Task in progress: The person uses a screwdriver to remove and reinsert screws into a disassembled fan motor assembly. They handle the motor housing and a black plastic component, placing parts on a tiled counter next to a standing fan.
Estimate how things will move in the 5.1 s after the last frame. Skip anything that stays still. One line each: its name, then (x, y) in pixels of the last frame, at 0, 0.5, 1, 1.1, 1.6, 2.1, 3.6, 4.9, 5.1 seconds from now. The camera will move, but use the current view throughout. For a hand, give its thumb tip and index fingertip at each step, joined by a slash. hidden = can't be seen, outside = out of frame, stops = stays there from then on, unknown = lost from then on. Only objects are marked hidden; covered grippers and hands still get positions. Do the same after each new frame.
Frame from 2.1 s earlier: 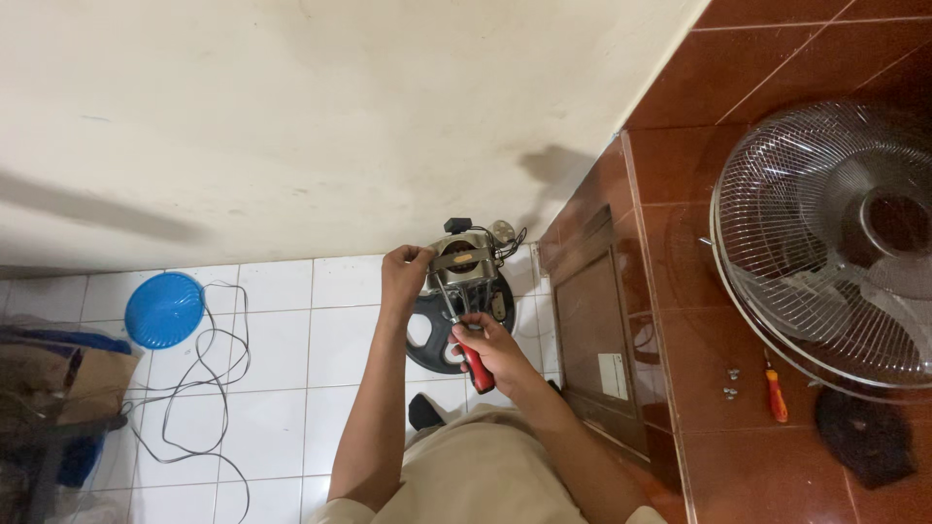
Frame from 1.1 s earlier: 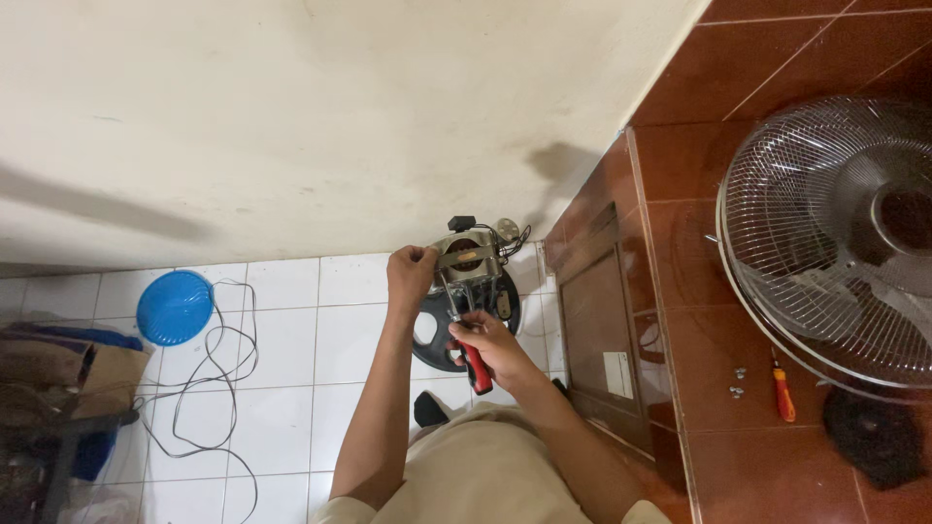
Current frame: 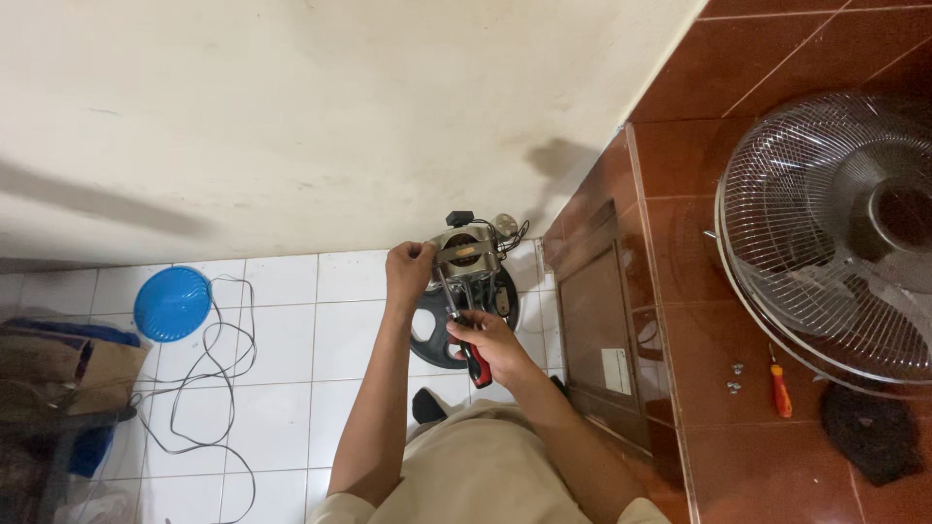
right hand: (451, 325)/(450, 320) (470, 314)/(454, 319) (462, 319)/(461, 315) (461, 319)/(462, 315) (457, 320)/(459, 313) stops

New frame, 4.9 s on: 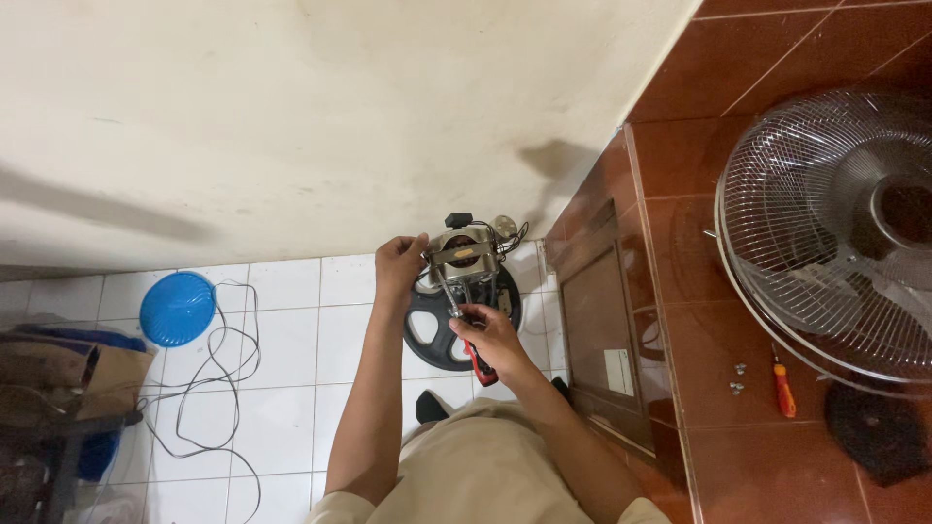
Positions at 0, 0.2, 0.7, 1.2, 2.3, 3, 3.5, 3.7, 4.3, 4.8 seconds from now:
red and black screwdriver: (466, 338) (467, 337) (466, 334) (476, 334) (473, 319) stops
left hand: (425, 235)/(427, 244) (416, 238)/(417, 244) (424, 250)/(430, 244) (428, 254)/(432, 245) (420, 287)/(425, 278) (434, 281)/(429, 281) (434, 264)/(428, 266) (434, 263)/(428, 267) (435, 272)/(432, 277) (436, 290)/(440, 294)
right hand: (451, 323)/(454, 312) (452, 322)/(455, 313) (453, 322)/(455, 312) (459, 321)/(461, 317) (447, 303)/(448, 302) (449, 303)/(451, 303) (452, 305)/(454, 305) (452, 304)/(454, 304) (450, 302)/(449, 301) (449, 296)/(449, 292)

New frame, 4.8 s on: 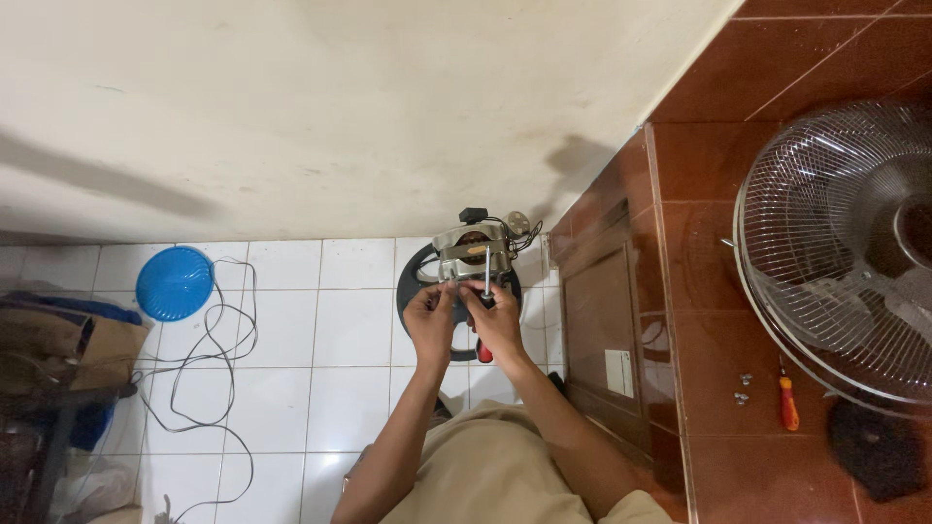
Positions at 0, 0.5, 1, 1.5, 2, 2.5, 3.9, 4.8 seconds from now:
red and black screwdriver: (488, 309) (489, 312) (481, 314) (452, 330) (499, 349) (611, 373) (760, 458) (757, 455)
long silver screw: (454, 284) (457, 287) (451, 288) (428, 300) (479, 313) (584, 333) (755, 418) (755, 418)
left hand: (449, 284)/(452, 288) (451, 293)/(456, 301) (444, 293)/(443, 307) (400, 314)/(416, 296) (463, 318)/(464, 321) (564, 323)/(568, 331) (768, 410)/(757, 408) (773, 410)/(767, 406)
right hand: (462, 291)/(462, 287) (463, 299)/(460, 289) (454, 300)/(452, 291) (434, 306)/(435, 299) (490, 321)/(488, 315) (602, 344)/(597, 335) (763, 432)/(756, 425) (757, 432)/(752, 427)

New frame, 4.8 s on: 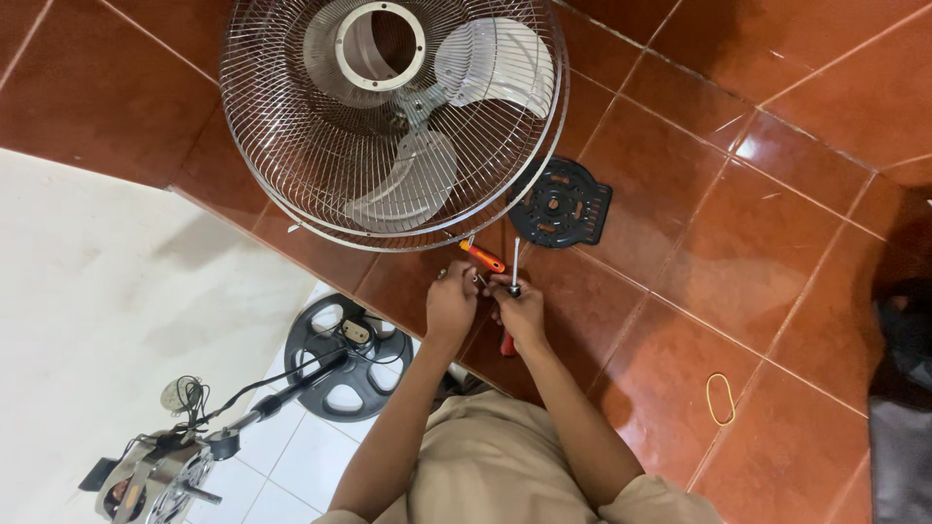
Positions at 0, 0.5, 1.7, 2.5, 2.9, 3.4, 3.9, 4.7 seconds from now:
red and black screwdriver: (514, 298) (510, 300) (485, 308) (333, 444) (267, 515) outside (221, 499) (216, 484)
long silver screw: (481, 279) (480, 281) hidden (468, 261) stops
left hand: (471, 270)/(468, 270) (454, 311)/(445, 300) (450, 310)/(438, 301) (297, 428)/(308, 421) (223, 505)/(239, 502) outside/(206, 519) (182, 506)/(200, 496) (188, 473)/(209, 466)
right hand: (494, 285)/(493, 280) (488, 288)/(489, 283) (461, 297)/(470, 294) (310, 459)/(322, 451) outside/(254, 510) outside (226, 510)/(216, 487) (206, 500)/(222, 498)

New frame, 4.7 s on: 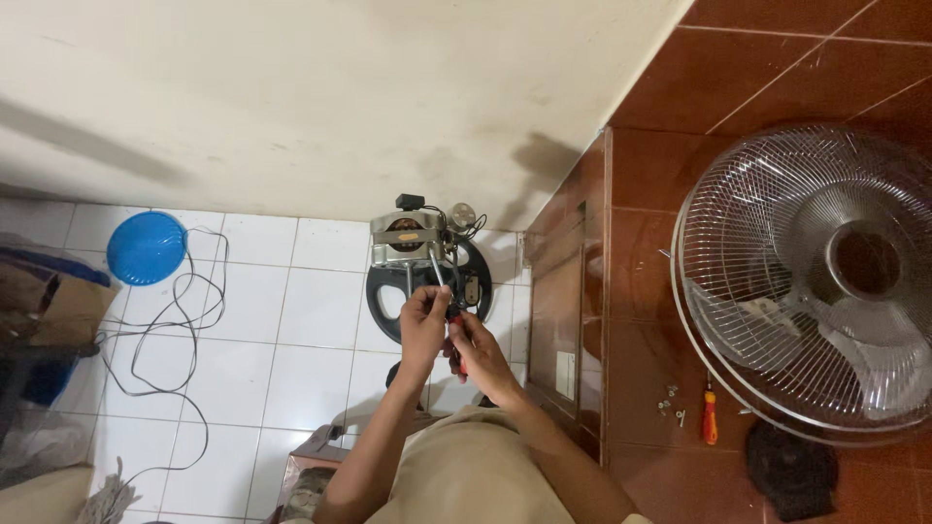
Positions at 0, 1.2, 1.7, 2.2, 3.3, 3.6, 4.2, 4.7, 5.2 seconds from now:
left hand: (444, 290)/(448, 300) (418, 240)/(425, 229) (417, 240)/(423, 228) (418, 241)/(425, 229) (418, 244)/(422, 234) (415, 246)/(419, 235) stops
right hand: (452, 324)/(446, 332) (446, 321)/(436, 323) (445, 322)/(435, 324) (444, 321)/(437, 321) (452, 317)/(430, 327) (455, 315)/(434, 327) (443, 316)/(434, 329) (434, 315)/(444, 316) (446, 319)/(436, 328)

